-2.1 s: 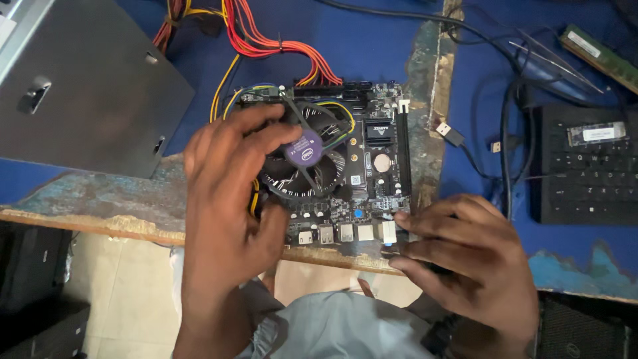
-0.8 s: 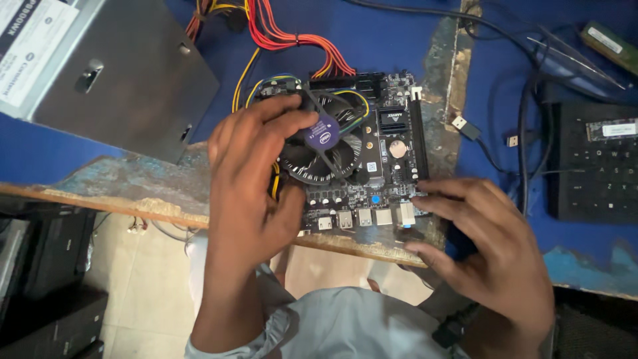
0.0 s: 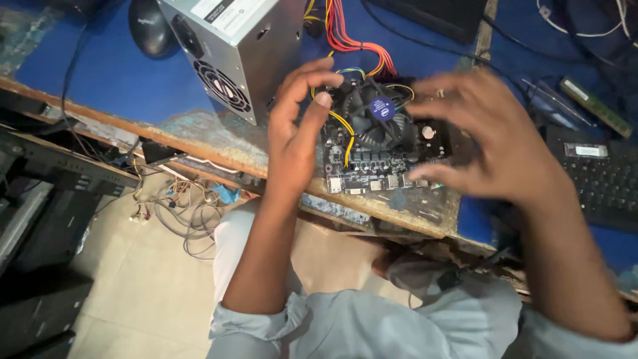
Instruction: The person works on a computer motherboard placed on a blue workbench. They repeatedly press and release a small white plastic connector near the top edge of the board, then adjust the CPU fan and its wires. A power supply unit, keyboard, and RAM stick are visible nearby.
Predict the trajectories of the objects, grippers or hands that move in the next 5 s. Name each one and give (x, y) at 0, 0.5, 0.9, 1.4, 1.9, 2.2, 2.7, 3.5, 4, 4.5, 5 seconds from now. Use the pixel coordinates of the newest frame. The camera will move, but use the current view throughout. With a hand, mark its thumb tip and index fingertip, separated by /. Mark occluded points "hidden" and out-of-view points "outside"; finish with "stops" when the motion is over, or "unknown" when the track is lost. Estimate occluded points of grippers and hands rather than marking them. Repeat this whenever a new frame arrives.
black motherboard with CPU fan: (384, 135) (365, 132) (345, 126) (346, 130) (342, 133) (343, 133) (344, 132) (345, 132) stops
black USB cable with silver plug: hidden hidden hidden hidden hidden hidden hidden hidden hidden (454, 112) (444, 120)
left hand: (326, 100)/(337, 83) (321, 102)/(321, 81) (299, 110)/(291, 75) (337, 141)/(298, 72) (339, 162)/(308, 70) (338, 162)/(308, 72) (342, 163)/(309, 74) (341, 161)/(311, 78) stops
right hand: (416, 181)/(417, 109) (376, 169)/(370, 83) (382, 87)/(377, 53) (420, 88)/(408, 68) (425, 95)/(404, 85) (427, 90)/(408, 82) (412, 93)/(404, 82) (411, 96)/(406, 88) (409, 87)/(398, 74) (461, 132)/(471, 108) (444, 138)/(444, 110)

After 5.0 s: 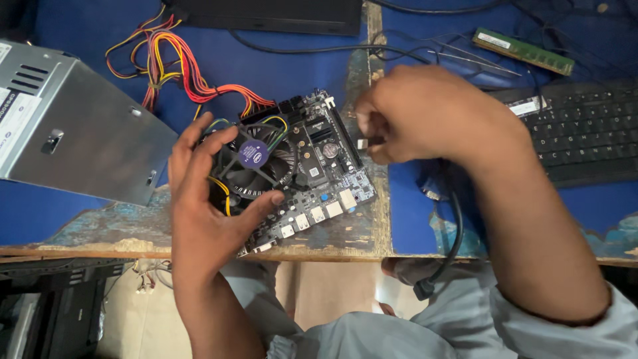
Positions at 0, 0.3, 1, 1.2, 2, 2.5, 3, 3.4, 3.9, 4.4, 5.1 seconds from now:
black motherboard with CPU fan: (279, 171) (279, 170) (279, 170) (279, 169) (279, 168) (288, 163) (285, 163) (284, 163) (288, 163) (285, 150) (287, 149)
black USB cable with silver plug: (369, 144) (369, 163) (369, 157) (370, 155) (370, 155) hidden hidden hidden (381, 151) stops
left hand: (283, 199)/(233, 134) (283, 199)/(233, 133) (281, 198)/(233, 133) (283, 198)/(233, 132) (282, 200)/(233, 134) (281, 206)/(237, 185) (357, 213)/(338, 182) (352, 218)/(335, 188) (351, 216)/(339, 193) (339, 210)/(343, 199) (341, 205)/(343, 200)
right hand: (378, 159)/(372, 132) (375, 177)/(374, 153) (362, 183)/(360, 151) (364, 180)/(359, 153) (369, 179)/(359, 154) (375, 174)/(367, 154) (376, 174)/(371, 151) (371, 164)/(368, 149) (333, 84)/(325, 86) (327, 91)/(318, 69) (332, 87)/(324, 72)

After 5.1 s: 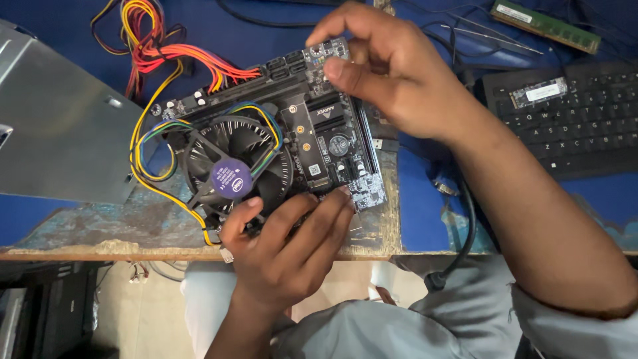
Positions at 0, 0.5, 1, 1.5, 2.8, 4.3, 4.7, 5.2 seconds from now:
right hand: (327, 72)/(317, 51) (342, 49)/(318, 52) (329, 67)/(303, 48) (327, 67)/(304, 53) (335, 62)/(314, 58) (328, 66)/(301, 52) (336, 49)/(309, 56) (335, 61)/(310, 57)

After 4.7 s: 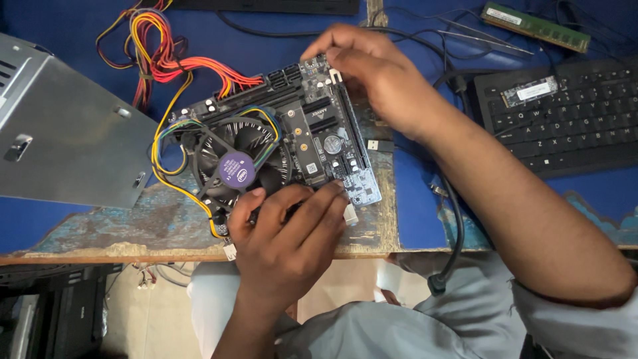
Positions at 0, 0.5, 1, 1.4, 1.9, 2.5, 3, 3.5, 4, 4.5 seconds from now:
right hand: (331, 58)/(307, 65) (331, 68)/(308, 66) (330, 70)/(305, 68) (333, 75)/(303, 67) (334, 79)/(303, 68) (333, 77)/(298, 66) (330, 75)/(298, 64) (329, 86)/(295, 63) (317, 80)/(292, 62) (319, 68)/(297, 65)

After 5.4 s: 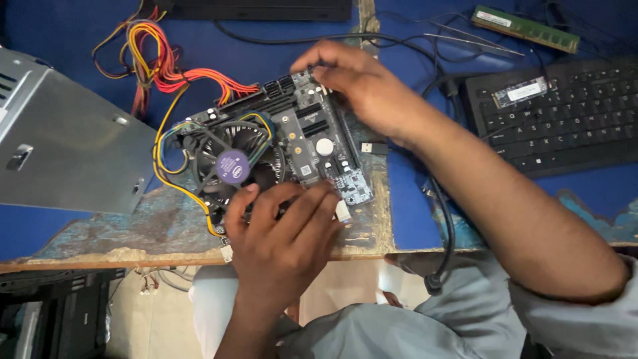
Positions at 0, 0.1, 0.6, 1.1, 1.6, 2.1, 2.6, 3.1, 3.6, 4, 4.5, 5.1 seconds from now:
right hand: (318, 77)/(296, 78) (320, 80)/(296, 79) (307, 88)/(286, 71) (314, 66)/(297, 76) (318, 79)/(297, 79) (321, 80)/(290, 75) (324, 89)/(286, 68) (319, 88)/(284, 68) (319, 72)/(289, 69) (321, 73)/(293, 72) (321, 80)/(293, 71) (324, 88)/(292, 72)

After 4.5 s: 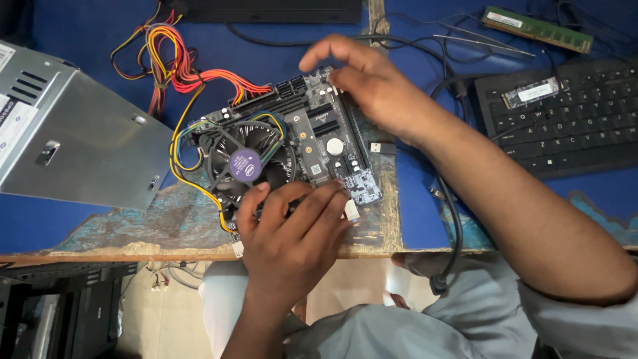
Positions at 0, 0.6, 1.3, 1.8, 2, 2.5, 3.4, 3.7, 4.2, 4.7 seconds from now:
right hand: (332, 80)/(305, 72) (335, 88)/(304, 72) (328, 84)/(298, 71) (332, 85)/(311, 65) (330, 84)/(311, 62) (325, 72)/(318, 66) (330, 80)/(317, 61) (328, 90)/(313, 60) (325, 86)/(326, 69) (328, 81)/(326, 78)

